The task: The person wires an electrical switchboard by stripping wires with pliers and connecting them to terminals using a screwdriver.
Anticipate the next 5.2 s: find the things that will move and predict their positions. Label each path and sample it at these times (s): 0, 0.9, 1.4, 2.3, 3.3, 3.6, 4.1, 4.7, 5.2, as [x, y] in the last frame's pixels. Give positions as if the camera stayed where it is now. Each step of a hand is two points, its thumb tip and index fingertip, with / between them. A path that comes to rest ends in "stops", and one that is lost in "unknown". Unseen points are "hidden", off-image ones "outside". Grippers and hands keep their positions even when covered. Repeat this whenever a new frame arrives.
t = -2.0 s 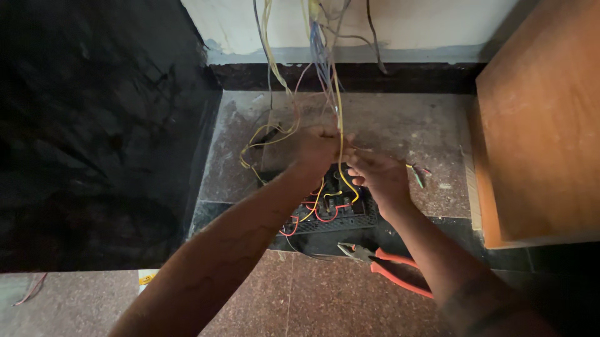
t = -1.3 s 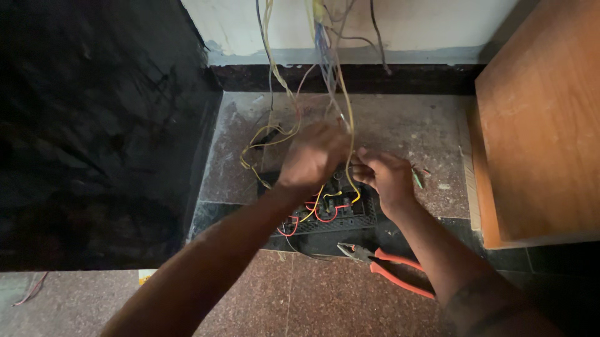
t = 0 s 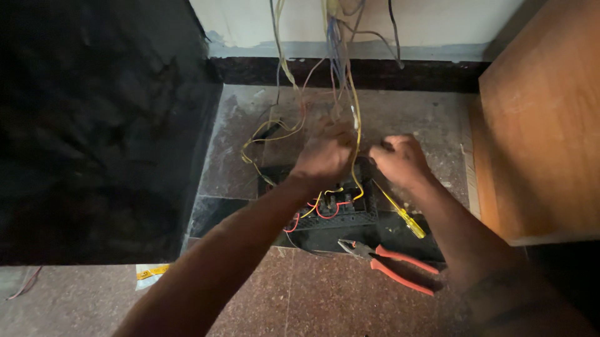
left hand: [355, 157]/[357, 149] [349, 158]/[354, 153] [345, 158]/[351, 155] [353, 154]/[353, 149] [343, 162]/[352, 157] [337, 164]/[342, 157] [346, 168]/[351, 158] [354, 166]/[357, 157] [351, 167]/[352, 159]
right hand: [371, 149]/[380, 145] [364, 160]/[372, 145] [361, 156]/[360, 159] [363, 156]/[368, 155] [369, 157]/[369, 163] [370, 165]/[368, 149] [373, 162]/[374, 164] [372, 163]/[377, 168] [369, 169]/[371, 156]

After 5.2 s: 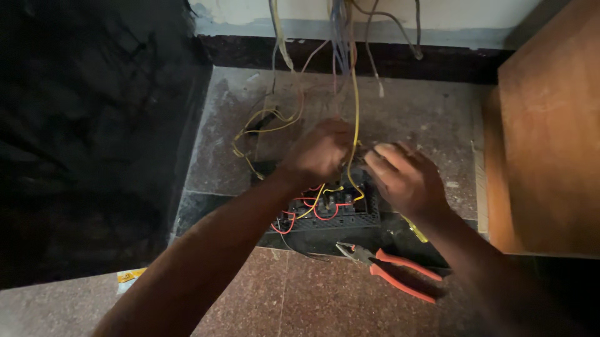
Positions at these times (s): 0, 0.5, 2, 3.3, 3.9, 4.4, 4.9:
left hand: [347, 164]/[348, 156] [351, 166]/[351, 160] [356, 161]/[354, 154] [352, 154]/[349, 150] [352, 152]/[350, 146] [350, 145]/[352, 141] [344, 151]/[354, 132]
right hand: [367, 169]/[370, 154] [371, 166]/[374, 166] [377, 157]/[377, 166] [383, 142]/[374, 146] [368, 141]/[363, 144] [375, 139]/[371, 139] [368, 145]/[373, 140]

